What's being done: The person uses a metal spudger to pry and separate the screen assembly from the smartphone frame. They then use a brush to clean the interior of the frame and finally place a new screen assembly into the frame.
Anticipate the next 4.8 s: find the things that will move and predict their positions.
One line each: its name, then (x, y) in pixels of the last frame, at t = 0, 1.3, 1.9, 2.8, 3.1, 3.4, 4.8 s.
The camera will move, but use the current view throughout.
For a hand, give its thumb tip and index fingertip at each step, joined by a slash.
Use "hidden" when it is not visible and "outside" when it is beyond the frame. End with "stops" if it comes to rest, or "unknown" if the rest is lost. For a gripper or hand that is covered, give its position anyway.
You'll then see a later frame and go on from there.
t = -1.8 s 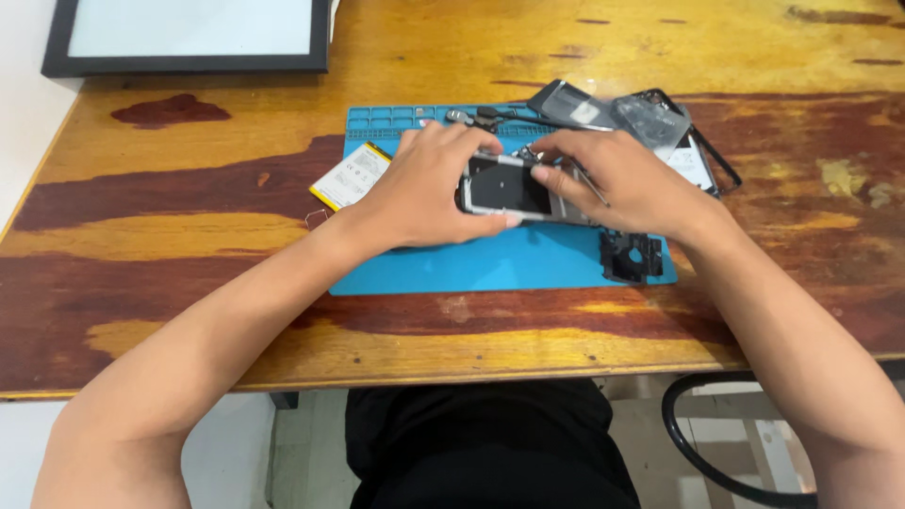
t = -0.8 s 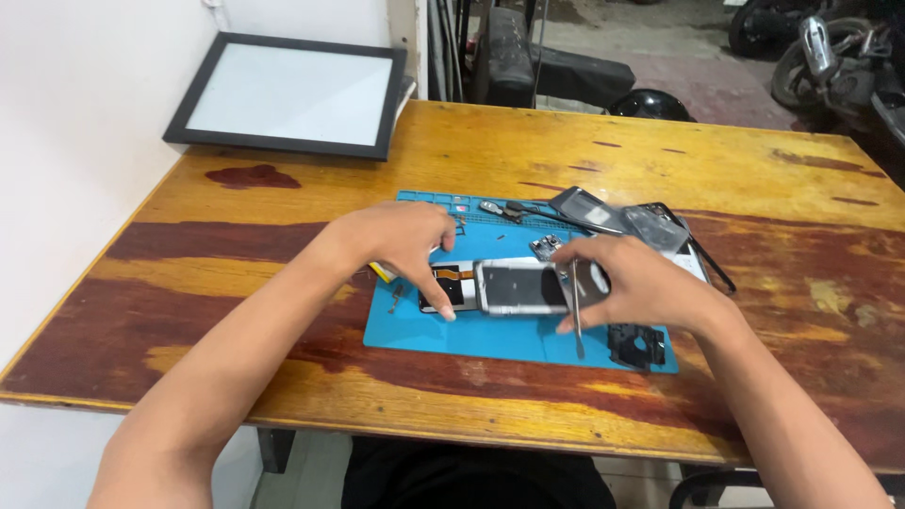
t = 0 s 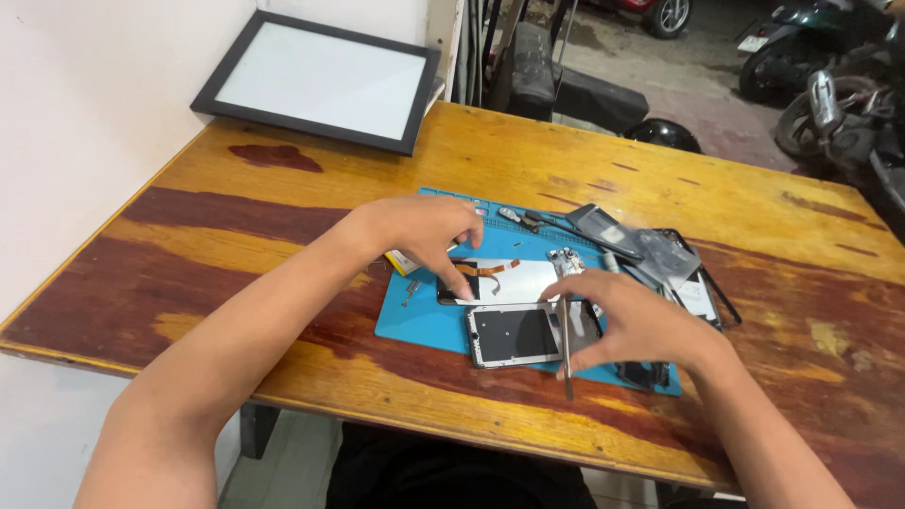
phone screen panel with orange flex cable: (498, 281) (513, 273) (546, 202) (495, 218) (491, 228) (505, 242) (514, 237)
flat metal spudger: (567, 346) (595, 260) (614, 238) (631, 229) (633, 245) (600, 279) (595, 297)
silver precision screwdriver: (611, 263) (611, 263) (611, 263) (611, 263) (611, 263) (611, 263) (632, 214)
left hand: (460, 302)/(468, 245) (470, 299)/(467, 254) (524, 209)/(490, 210) (477, 194)/(471, 180) (469, 243)/(457, 193) (474, 267)/(466, 212) (485, 264)/(481, 197)
right hand: (563, 371)/(546, 293) (611, 255)/(612, 235) (613, 263)/(622, 273) (599, 245)/(605, 251) (631, 248)/(620, 235) (620, 284)/(614, 278) (633, 219)/(630, 203)

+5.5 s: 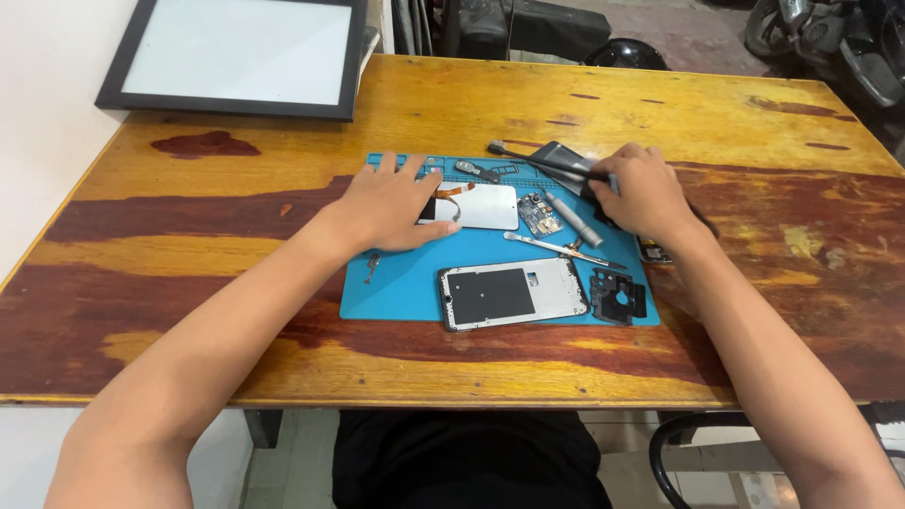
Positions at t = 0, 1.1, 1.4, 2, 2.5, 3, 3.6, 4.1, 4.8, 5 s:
black-handled cleaning brush: (549, 163) (566, 185) (528, 244) (517, 232) (515, 237) (520, 234) (524, 233) (530, 226) (539, 220) (544, 219)
left hand: (453, 230)/(435, 174) (456, 225)/(439, 171) (459, 227)/(440, 173) (464, 257)/(435, 172) (457, 261)/(434, 172) (451, 260)/(433, 172) (439, 295)/(432, 177) stops
right hand: (595, 183)/(593, 167) (552, 193)/(551, 172) (517, 248)/(504, 233) (508, 245)/(501, 239) (502, 252)/(493, 248) (502, 250)/(500, 246) (504, 248)/(504, 243) (509, 241)/(514, 236) (515, 231)/(519, 227) (519, 234)/(520, 231)

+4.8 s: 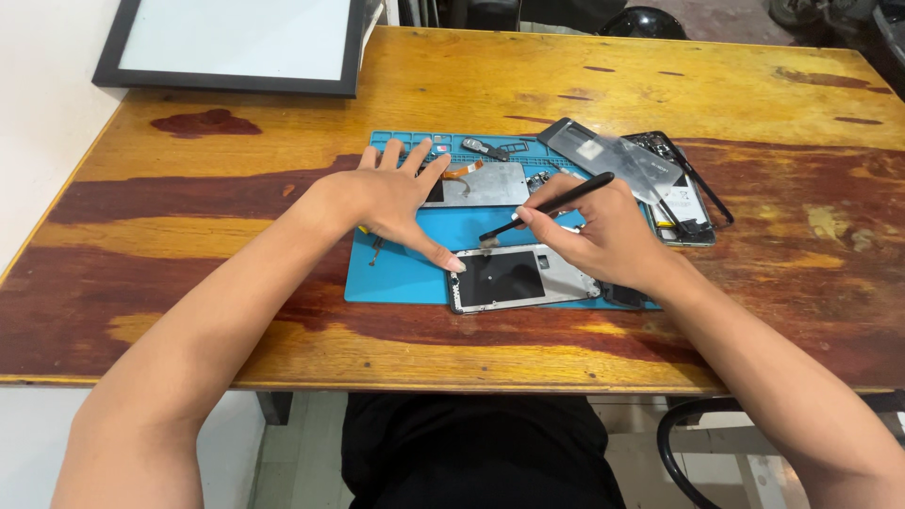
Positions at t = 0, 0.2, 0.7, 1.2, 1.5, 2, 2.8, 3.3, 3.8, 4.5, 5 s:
black-handled cleaning brush: (549, 206) (551, 206) (558, 202) (566, 198) (570, 195) (581, 188) (600, 180) (604, 178) (609, 175) (605, 187) (596, 200)
right hand: (524, 216)/(528, 211) (528, 219)/(529, 216) (534, 214)/(536, 212) (542, 209)/(546, 205) (547, 206)/(552, 202) (558, 199)/(564, 197) (582, 195)/(588, 195) (584, 188)/(598, 194) (586, 183)/(599, 190) (588, 192)/(603, 199) (578, 209)/(605, 216)

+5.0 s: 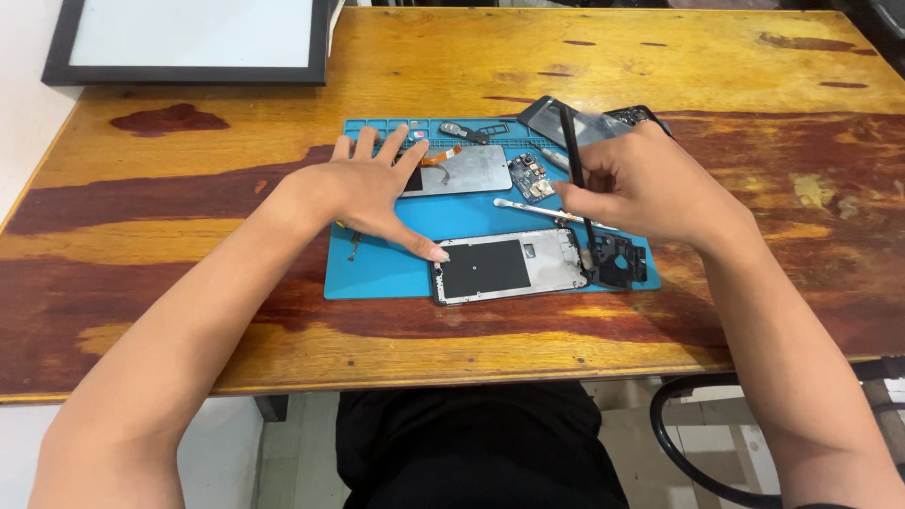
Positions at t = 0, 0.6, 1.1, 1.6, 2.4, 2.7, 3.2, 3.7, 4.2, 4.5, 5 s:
black-handled cleaning brush: (578, 181) (566, 194) (552, 199) (535, 202) (518, 203) (546, 190) (548, 199) (536, 211) (530, 217) (523, 230) (514, 238)
left hand: (429, 272)/(417, 145) (429, 273)/(417, 145) (429, 272)/(416, 143) (431, 268)/(417, 142) (441, 225)/(421, 141) stops
right hand: (560, 192)/(589, 197) (543, 205)/(610, 216) (525, 209)/(586, 220) (509, 211)/(564, 224) (495, 212)/(545, 236) (524, 199)/(529, 219) (529, 213)/(548, 232) (517, 230)/(526, 236) (510, 240)/(520, 244) (501, 252)/(509, 253) (492, 261)/(486, 258)

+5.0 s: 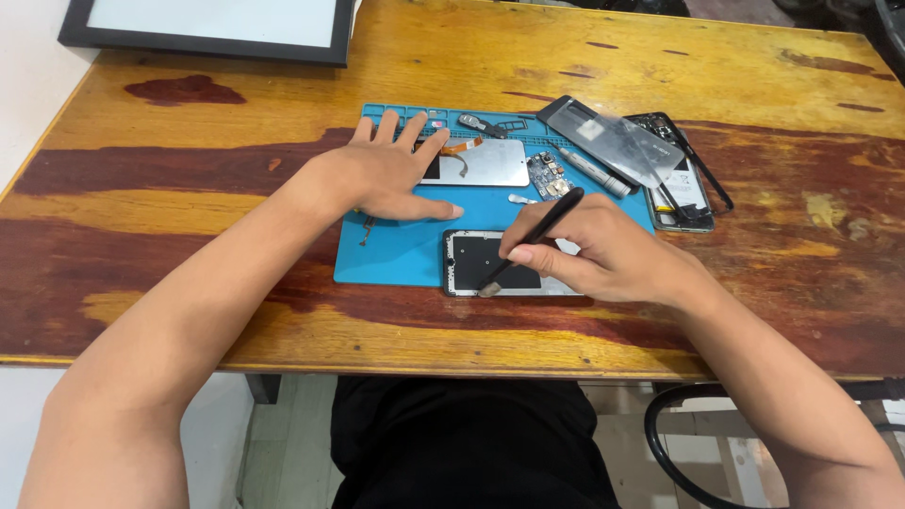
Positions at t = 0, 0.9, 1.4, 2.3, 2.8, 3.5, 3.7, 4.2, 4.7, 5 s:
phone mid-frame, silver and black: (519, 266) (519, 266) (519, 266) (519, 266) (519, 266) (530, 261) (531, 247) (520, 197) (504, 134) (475, 140)
phone screen panel with orange flex cable: (474, 163) (474, 163) (474, 163) (506, 163) (525, 186) (637, 76) (626, 86) (619, 92) (594, 108) (573, 104)
black-handled cleaning brush: (536, 236) (518, 248) (617, 131) (569, 149) (569, 149) (569, 149) (569, 149) hidden hidden hidden
left hand: (455, 218)/(439, 130) (455, 217)/(439, 130) (456, 203)/(445, 133) (453, 142)/(458, 143) (486, 165)/(482, 171) (506, 304)/(511, 225) (510, 261)/(508, 211) (491, 137)/(505, 189) (494, 160)/(492, 134) (492, 137)/(491, 126)
right hand: (513, 257)/(506, 254) (503, 269)/(484, 255) (597, 126)/(588, 147) (582, 155)/(603, 126) (525, 255)/(534, 139) (588, 136)/(658, 69) (586, 158)/(633, 79) (597, 150)/(614, 97) (583, 138)/(576, 119) (553, 173)/(569, 114)

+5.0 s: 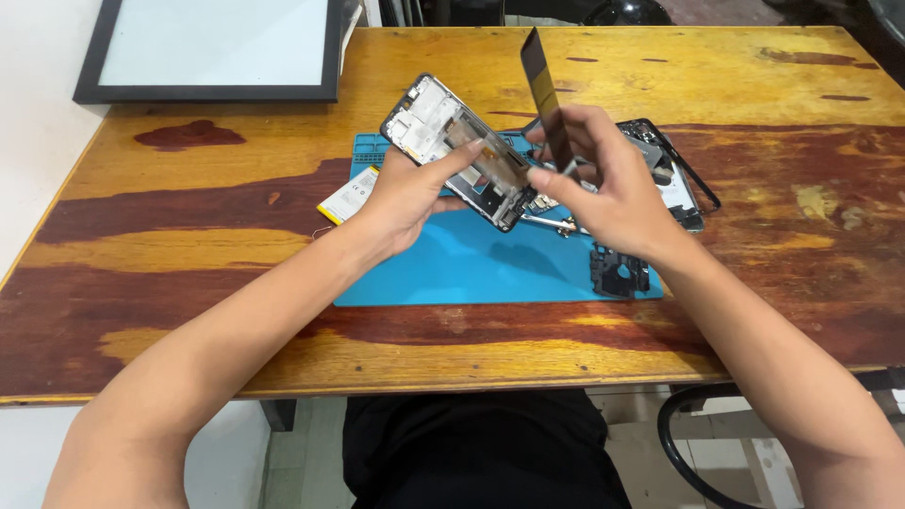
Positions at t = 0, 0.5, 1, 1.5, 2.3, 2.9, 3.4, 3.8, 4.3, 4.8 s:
phone mid-frame, silver and black: (460, 153) (450, 156) (449, 157) (456, 159) (448, 155) (467, 160) (465, 165) (473, 168) (483, 176) (484, 185)
phone screen panel with orange flex cable: (547, 110) (511, 157) (509, 162) (507, 162) (535, 139) (523, 147) (516, 154) (509, 167) (501, 171) (500, 176)
left hand: (475, 149)/(474, 138) (479, 159)/(482, 156) (462, 132)/(487, 139) (463, 171)/(480, 159) (400, 99)/(443, 134) (459, 127)/(471, 133) (458, 122)/(473, 130) (462, 131)/(489, 136) (492, 182)/(493, 139) (501, 193)/(498, 129)
right hand: (534, 177)/(546, 120) (505, 231)/(515, 133) (502, 232)/(514, 140) (500, 234)/(514, 143) (520, 216)/(531, 130) (508, 212)/(534, 125) (505, 215)/(528, 133) (499, 224)/(521, 151) (496, 238)/(507, 158) (500, 248)/(502, 145)

